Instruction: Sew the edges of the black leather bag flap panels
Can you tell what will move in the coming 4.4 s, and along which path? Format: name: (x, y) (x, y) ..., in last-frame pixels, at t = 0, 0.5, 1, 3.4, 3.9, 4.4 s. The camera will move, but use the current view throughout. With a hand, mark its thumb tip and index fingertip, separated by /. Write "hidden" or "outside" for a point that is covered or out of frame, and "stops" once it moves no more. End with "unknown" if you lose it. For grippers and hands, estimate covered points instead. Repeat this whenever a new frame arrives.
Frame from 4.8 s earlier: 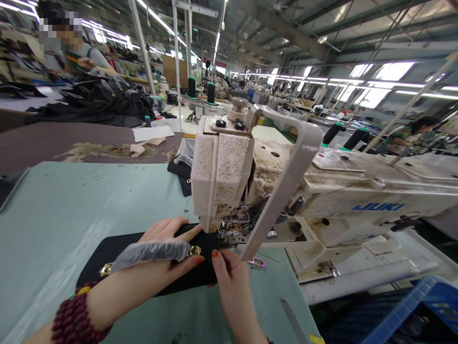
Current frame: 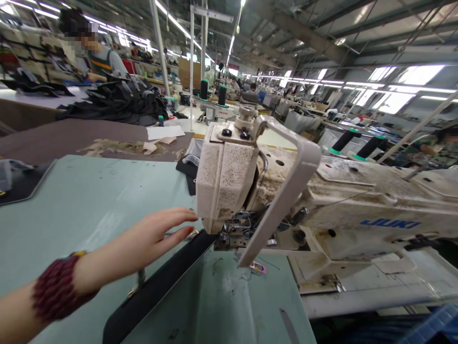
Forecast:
black leather flap panel with wrapped handle: (159, 285) (183, 292) (192, 295) (183, 295) (166, 302) (188, 311)
left hand: (193, 232)/(201, 228) (213, 239)/(220, 236) (215, 237)/(213, 244) (178, 255)/(179, 235) (151, 269)/(153, 248) (167, 314)/(146, 263)

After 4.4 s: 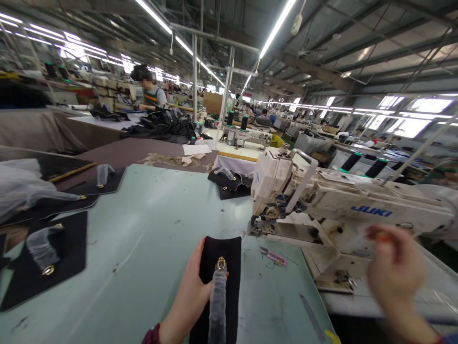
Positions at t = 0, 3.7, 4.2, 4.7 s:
black leather flap panel with wrapped handle: (218, 296) (236, 213) (236, 213) hidden
black leather flap panel with wrapped handle: (102, 181) hidden (221, 236) (223, 229)

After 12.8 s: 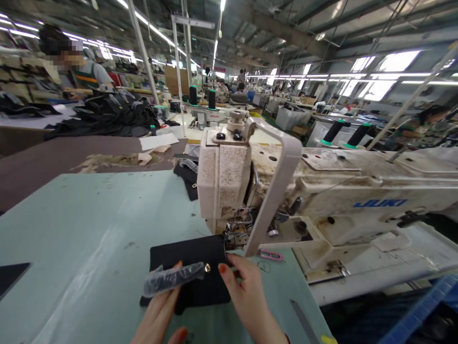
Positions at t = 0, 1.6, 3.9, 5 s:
black leather flap panel with wrapped handle: (186, 272) (162, 259) (185, 244) (176, 256)
right hand: (224, 265)/(217, 266) (224, 257)/(215, 275) (223, 242)/(215, 265) (222, 250)/(221, 266)

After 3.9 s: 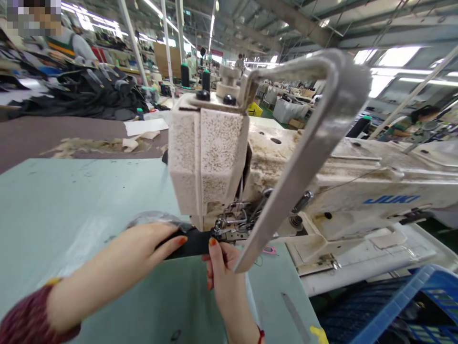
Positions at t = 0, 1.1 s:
black leather flap panel with wrapped handle: (168, 241) (158, 255)
left hand: (177, 261)/(185, 245) (200, 247)/(193, 270)

